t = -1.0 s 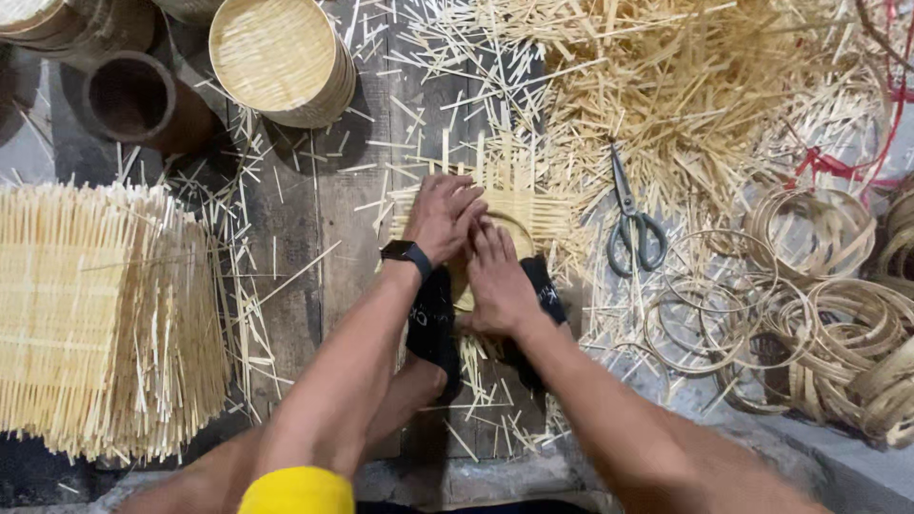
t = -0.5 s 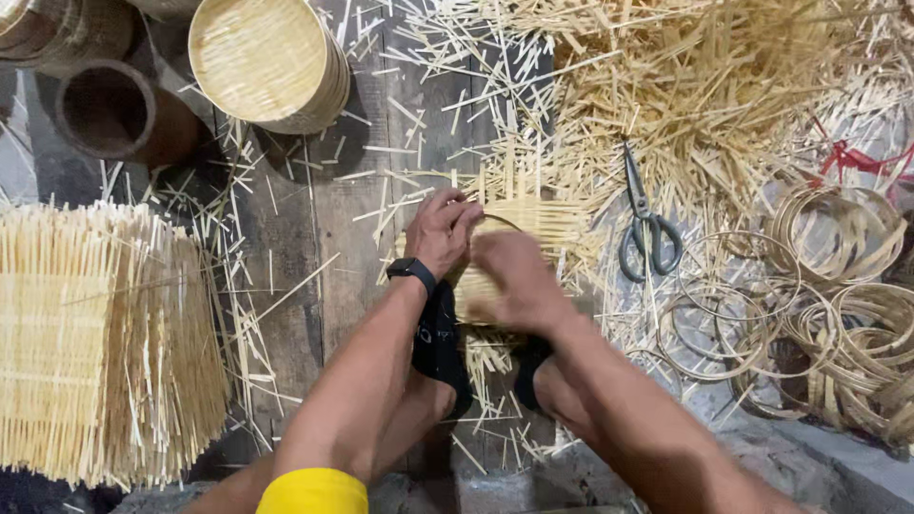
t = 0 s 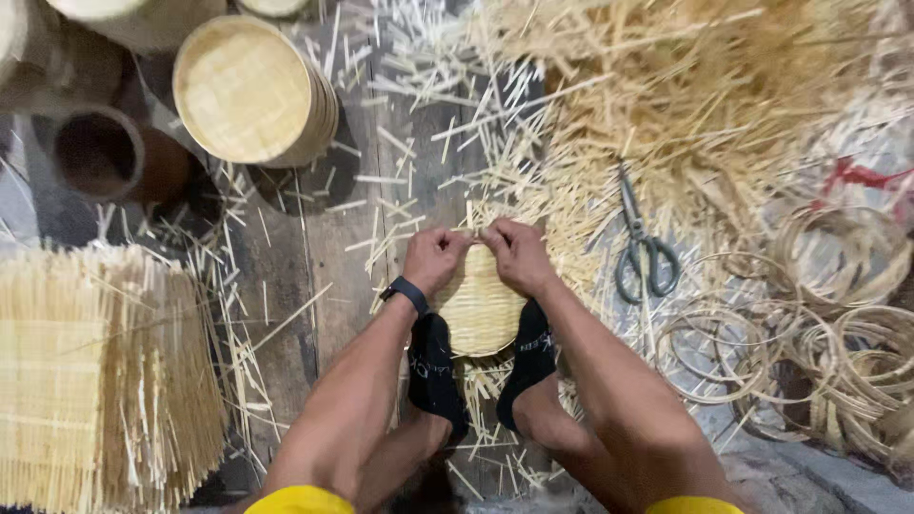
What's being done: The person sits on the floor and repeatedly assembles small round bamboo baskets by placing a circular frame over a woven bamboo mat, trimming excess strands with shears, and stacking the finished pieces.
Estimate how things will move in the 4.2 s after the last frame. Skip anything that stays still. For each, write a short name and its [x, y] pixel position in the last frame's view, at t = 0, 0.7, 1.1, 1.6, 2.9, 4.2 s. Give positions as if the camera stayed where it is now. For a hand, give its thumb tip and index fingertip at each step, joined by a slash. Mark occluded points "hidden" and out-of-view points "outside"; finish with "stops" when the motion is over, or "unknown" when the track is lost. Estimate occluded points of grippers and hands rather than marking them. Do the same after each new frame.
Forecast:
woven bamboo mat: [480, 297] [477, 324] [460, 312] [488, 292] [480, 326] [500, 320]
thin bamboo ring frame: [477, 296] [475, 311] [460, 305] [488, 295] hidden hidden
large metal shears: [638, 241] [638, 241] [638, 241] [638, 241] [638, 241] [573, 300]
round wooden mold block: hidden hidden hidden hidden [473, 324] [503, 305]
left hand: [467, 239]/[458, 251] [414, 255]/[404, 248] [410, 282]/[414, 294] [451, 240]/[437, 225] [520, 344]/[450, 284] [509, 342]/[497, 287]
right hand: [485, 235]/[489, 250] [433, 247]/[455, 258] [401, 272]/[426, 266] [546, 192]/[567, 213] [796, 212]/[744, 215] [571, 319]/[600, 290]

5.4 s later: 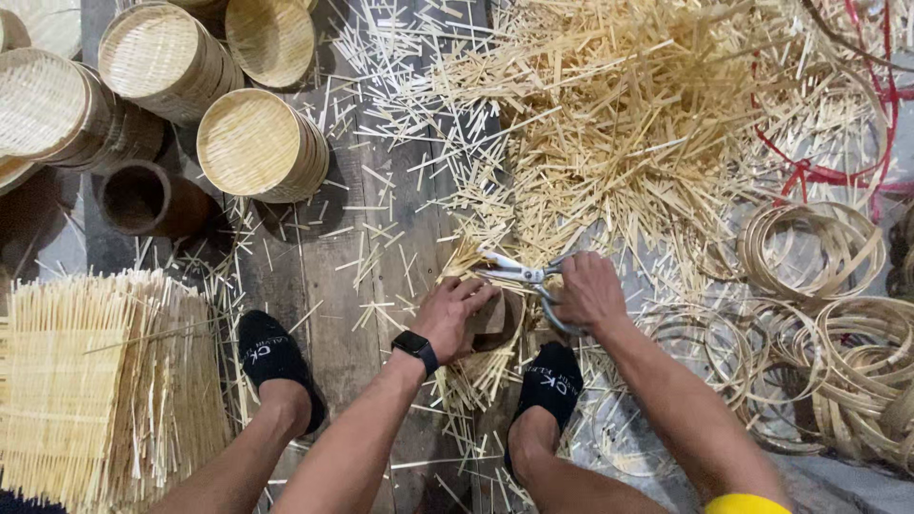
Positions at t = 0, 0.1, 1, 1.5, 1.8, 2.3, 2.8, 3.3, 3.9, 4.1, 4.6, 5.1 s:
woven bamboo mat: [478, 317] [480, 310] [471, 294] [474, 292] [480, 293] [480, 300] [473, 302] [469, 307] stops
large metal shears: [536, 277] [548, 277] [584, 295] [569, 293] [561, 283] [559, 279] [570, 295] [549, 289] [526, 282] [542, 283] [542, 286] [547, 292]
round wooden mold block: [484, 314] [480, 309] [474, 297] [474, 295] [481, 296] [485, 306] [478, 306] [473, 307] [467, 306] stops
left hand: [478, 329]/[499, 289] [484, 344]/[491, 283] [501, 316]/[458, 275] [496, 317]/[457, 281] [490, 327]/[464, 278] [473, 345]/[479, 282] [493, 332]/[451, 278] [468, 337]/[468, 279] [494, 334]/[484, 289] [480, 344]/[485, 294] [496, 341]/[469, 279] [476, 351]/[480, 288]
right hand: [558, 293]/[581, 282] [563, 291]/[578, 279] [581, 315]/[618, 290] [570, 315]/[604, 297] [566, 298]/[596, 297] [576, 290]/[596, 279] [557, 309]/[591, 277] [570, 296]/[581, 271] [538, 297]/[560, 265] [558, 305]/[577, 273] [560, 299]/[575, 274] [555, 298]/[567, 291]

